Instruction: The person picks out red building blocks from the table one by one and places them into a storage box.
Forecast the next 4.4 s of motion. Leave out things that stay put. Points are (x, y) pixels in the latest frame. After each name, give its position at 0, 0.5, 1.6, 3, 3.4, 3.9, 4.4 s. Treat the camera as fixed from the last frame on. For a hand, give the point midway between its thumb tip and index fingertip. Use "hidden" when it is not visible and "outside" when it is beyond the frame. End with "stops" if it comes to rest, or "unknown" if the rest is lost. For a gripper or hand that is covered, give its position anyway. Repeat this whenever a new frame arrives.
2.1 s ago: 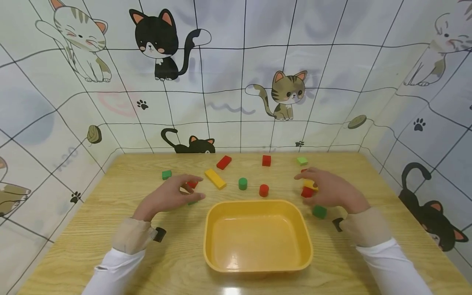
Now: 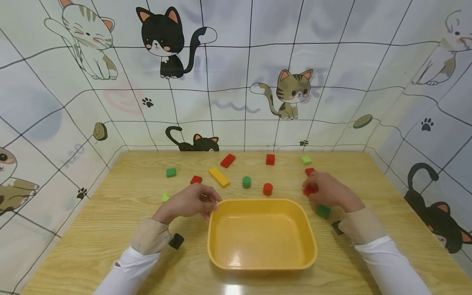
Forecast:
flat red square block: (310, 190) (308, 181) (282, 202) (278, 227) stops
right hand: (311, 193) (308, 183) (282, 208) (280, 233) (274, 236) (270, 224) (275, 195)

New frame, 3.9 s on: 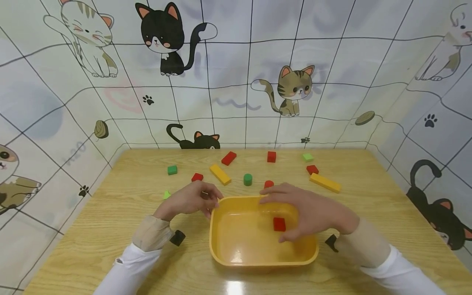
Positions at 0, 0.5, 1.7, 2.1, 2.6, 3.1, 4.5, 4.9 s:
flat red square block: (312, 170) (312, 170) (312, 170) (312, 170) (311, 169) (310, 168) (313, 162) (309, 157)
right hand: (271, 221) (276, 193) (309, 143) (308, 150) (307, 159) (308, 167) (314, 164) (308, 159)

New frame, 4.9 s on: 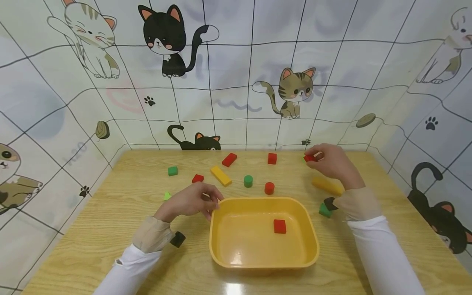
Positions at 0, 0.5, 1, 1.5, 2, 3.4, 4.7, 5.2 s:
flat red square block: (310, 158) (296, 157) (276, 166) (252, 181) (238, 197) (231, 222) stops
right hand: (309, 160) (296, 160) (276, 169) (251, 186) (237, 203) (229, 228) (223, 231) (222, 219)

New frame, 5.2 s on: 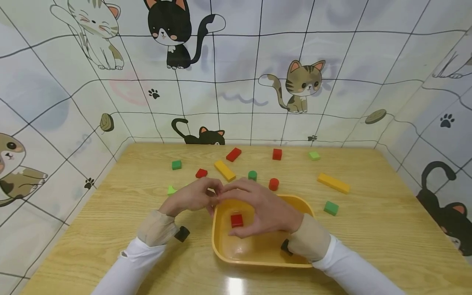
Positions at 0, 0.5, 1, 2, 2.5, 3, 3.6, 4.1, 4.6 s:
red cylinder block: (274, 184) (274, 184) (274, 184) (274, 184) (274, 184) (274, 185) (279, 183) (284, 173) (288, 166)
right hand: (226, 216) (231, 202) (256, 171) (280, 164) (276, 180) (274, 190) (280, 187) (284, 177) (288, 169)

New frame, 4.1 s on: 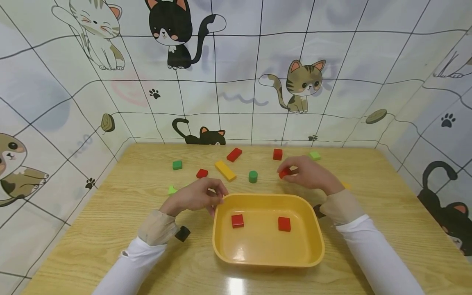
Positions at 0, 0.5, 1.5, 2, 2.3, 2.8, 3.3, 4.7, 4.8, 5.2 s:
red cylinder block: (285, 173) (289, 165) (267, 183) (258, 198) (257, 206) (257, 213) (258, 218) (260, 223) stops
right hand: (284, 176) (288, 169) (264, 190) (257, 207) (256, 215) (257, 220) (260, 224) (257, 233) (255, 233) (250, 222)

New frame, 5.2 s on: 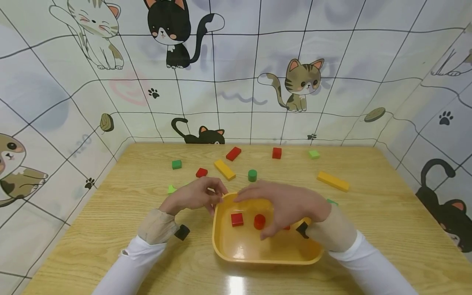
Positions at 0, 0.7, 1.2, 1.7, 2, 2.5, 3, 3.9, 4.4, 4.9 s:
right hand: (250, 220) (253, 184) (258, 170) (266, 158) (269, 151) (273, 149) (271, 152) (272, 159) (279, 162) (280, 158)

